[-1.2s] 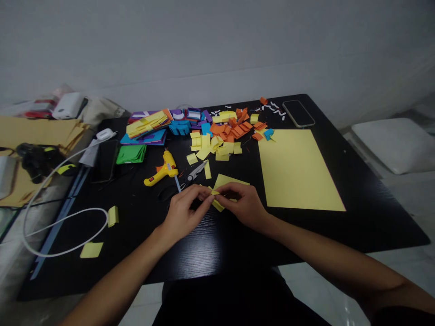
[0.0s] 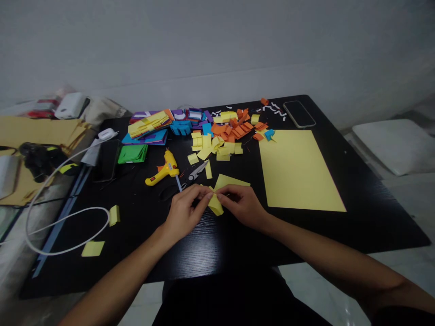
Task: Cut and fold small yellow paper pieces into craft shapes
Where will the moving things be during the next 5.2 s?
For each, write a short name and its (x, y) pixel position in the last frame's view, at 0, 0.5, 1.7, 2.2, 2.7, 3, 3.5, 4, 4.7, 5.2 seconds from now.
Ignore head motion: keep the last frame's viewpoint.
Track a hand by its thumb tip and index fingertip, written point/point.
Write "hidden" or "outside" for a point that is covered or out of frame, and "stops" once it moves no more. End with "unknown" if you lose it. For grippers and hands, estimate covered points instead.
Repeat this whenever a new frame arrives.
left hand: (211, 195)/(212, 196) (209, 194)/(212, 196) (215, 200)/(215, 205) (212, 202)/(213, 207) (210, 201)/(210, 201) (208, 202)/(209, 202) (211, 201)/(212, 203) (210, 201)/(209, 205) (210, 199)/(209, 203) (200, 205)/(210, 195)
right hand: (217, 195)/(213, 197) (216, 196)/(214, 198) (215, 195)/(213, 194) (213, 203)/(210, 200) (212, 201)/(212, 199) (213, 201)/(212, 200) (213, 201)/(211, 201) (217, 200)/(210, 199) (219, 204)/(209, 199) (215, 197)/(217, 194)

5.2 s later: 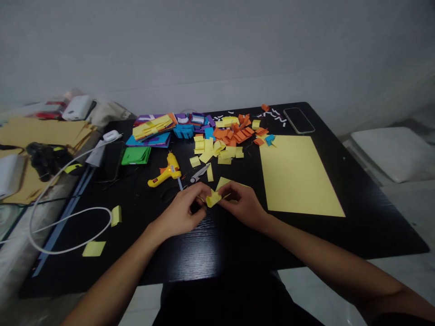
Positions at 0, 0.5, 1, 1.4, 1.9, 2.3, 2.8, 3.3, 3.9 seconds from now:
left hand: (201, 208)/(211, 198) (202, 204)/(209, 200) (216, 208)/(214, 202) (215, 208)/(217, 201) (212, 207)/(214, 199) (207, 206)/(212, 205) (211, 203)/(210, 204) (212, 197)/(207, 197) (215, 200)/(207, 201)

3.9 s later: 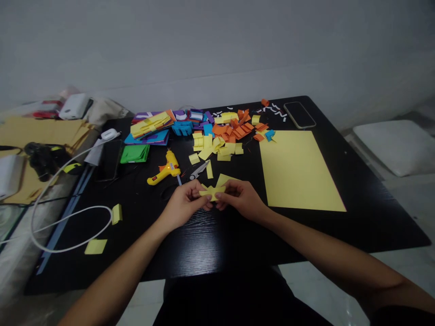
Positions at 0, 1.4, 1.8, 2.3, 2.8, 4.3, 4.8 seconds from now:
left hand: (215, 197)/(207, 198) (214, 196)/(205, 196) (216, 200)/(204, 196) (215, 200)/(205, 195) (215, 201)/(209, 193) (211, 197)/(208, 186) (212, 197)/(209, 187)
right hand: (214, 195)/(219, 197) (214, 202)/(218, 196) (213, 202)/(219, 197) (213, 201)/(218, 197) (213, 205)/(216, 195) (215, 194)/(219, 189) (215, 190)/(217, 192)

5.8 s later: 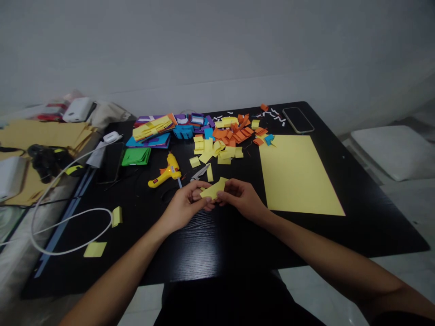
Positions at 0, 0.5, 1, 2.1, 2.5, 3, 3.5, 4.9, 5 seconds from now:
small folded yellow paper piece: (213, 191) (212, 203) (215, 205) (214, 203) (214, 205) (214, 207) (216, 197) stops
left hand: (214, 198)/(213, 189) (213, 198)/(213, 192) (213, 198)/(215, 197) (213, 198)/(213, 198) (211, 197)/(212, 200) (212, 196)/(213, 200) (212, 198)/(212, 188) (211, 201)/(213, 203) (211, 200)/(213, 198)
right hand: (216, 194)/(219, 193) (214, 200)/(217, 195) (216, 199)/(216, 196) (214, 200)/(217, 194) (215, 198)/(216, 199) (212, 204)/(220, 196) (215, 201)/(215, 197) stops

